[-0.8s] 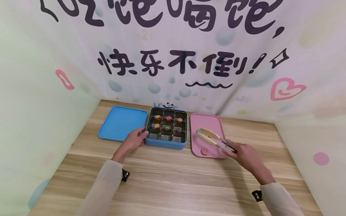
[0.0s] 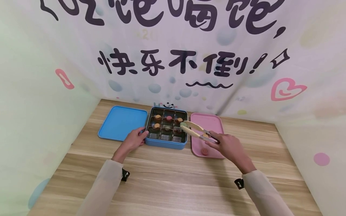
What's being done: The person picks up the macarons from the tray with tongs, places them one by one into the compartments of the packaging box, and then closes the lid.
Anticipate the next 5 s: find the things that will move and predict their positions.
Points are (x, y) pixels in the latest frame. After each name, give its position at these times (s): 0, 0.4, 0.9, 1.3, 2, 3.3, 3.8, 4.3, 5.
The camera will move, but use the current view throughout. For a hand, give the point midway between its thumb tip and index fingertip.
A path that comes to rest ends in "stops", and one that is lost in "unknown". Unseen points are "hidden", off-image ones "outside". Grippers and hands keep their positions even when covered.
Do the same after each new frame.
metal tongs with cream tips: (204, 135) (203, 134) (204, 134) (209, 134) (220, 140) (223, 146) (218, 143) (211, 141) (204, 142)
orange-yellow macaron: (205, 137) (205, 137) (205, 137) (205, 137) (205, 137) (203, 135) (198, 131) (190, 130) (182, 132)
right hand: (206, 140) (204, 140) (206, 138) (210, 138) (221, 144) (225, 149) (220, 146) (213, 144) (205, 143)

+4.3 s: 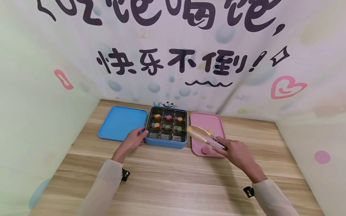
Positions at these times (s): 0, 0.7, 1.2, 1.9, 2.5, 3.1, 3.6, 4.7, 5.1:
metal tongs with cream tips: (211, 140) (204, 141) (203, 141) (208, 141) (215, 140) (224, 141) (229, 143) (226, 142) (220, 141)
orange-yellow macaron: (190, 129) (182, 131) (182, 132) (177, 138) stops
orange-yellow macaron: (210, 131) (210, 131) (210, 131) (210, 131) (210, 131) (210, 131) (210, 132) (207, 130) (201, 129)
right hand: (213, 143) (205, 142) (204, 143) (208, 142) (216, 143) (225, 144) (231, 146) (228, 146) (222, 145)

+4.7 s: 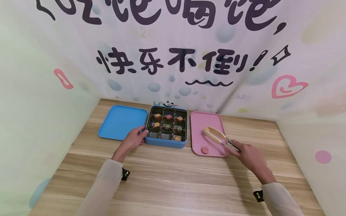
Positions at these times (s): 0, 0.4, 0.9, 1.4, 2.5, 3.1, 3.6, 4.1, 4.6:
metal tongs with cream tips: (226, 142) (221, 141) (214, 139) (207, 138) (190, 142) (190, 142) (190, 142) (198, 141) (212, 144)
orange-yellow macaron: (207, 130) (201, 129) (194, 128) (186, 127) (168, 132) (167, 134) (166, 137) stops
right hand: (228, 146) (223, 144) (217, 142) (208, 143) (192, 145) (191, 146) (192, 146) (200, 145) (214, 147)

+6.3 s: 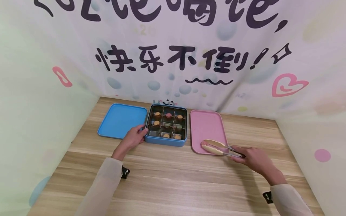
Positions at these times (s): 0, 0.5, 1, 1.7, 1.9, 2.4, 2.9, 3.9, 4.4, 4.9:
metal tongs with cream tips: (228, 151) (225, 150) (221, 145) (211, 141) (207, 141) (197, 139) (186, 137) (176, 137) stops
pink macaron: (204, 144) (201, 142) (198, 136) (188, 131) (184, 131) (175, 129) (163, 128) (155, 129) (155, 130) (152, 135)
right hand: (230, 153) (228, 152) (225, 148) (213, 144) (209, 144) (199, 142) (187, 139) (178, 140) stops

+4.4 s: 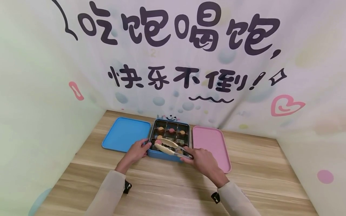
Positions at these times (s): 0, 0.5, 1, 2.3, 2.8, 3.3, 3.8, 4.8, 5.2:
metal tongs with cream tips: (180, 151) (180, 152) (183, 149) (233, 147) (242, 153) (243, 157) (246, 160) stops
left hand: (149, 141) (149, 141) (149, 141) (149, 141) (149, 141) (150, 141) (150, 140) (149, 140) (144, 136)
right hand: (181, 154) (182, 154) (186, 152) (230, 149) (240, 157) (242, 162) (241, 164) (241, 165) (226, 139)

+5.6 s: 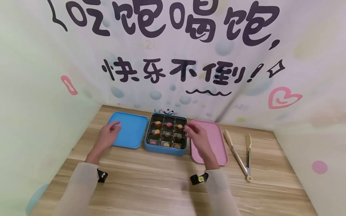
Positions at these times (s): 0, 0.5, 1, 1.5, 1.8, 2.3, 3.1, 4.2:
blue box lid: (124, 130) (124, 130) (124, 130) (124, 129) (124, 131) (121, 131) (122, 125) (143, 126)
left hand: (120, 123) (104, 120) (103, 124) (101, 130) (101, 132) (96, 136) (97, 132) (121, 129)
right hand: (184, 125) (153, 125) (138, 130) (136, 137) (135, 137) (135, 135) (142, 128) (164, 131)

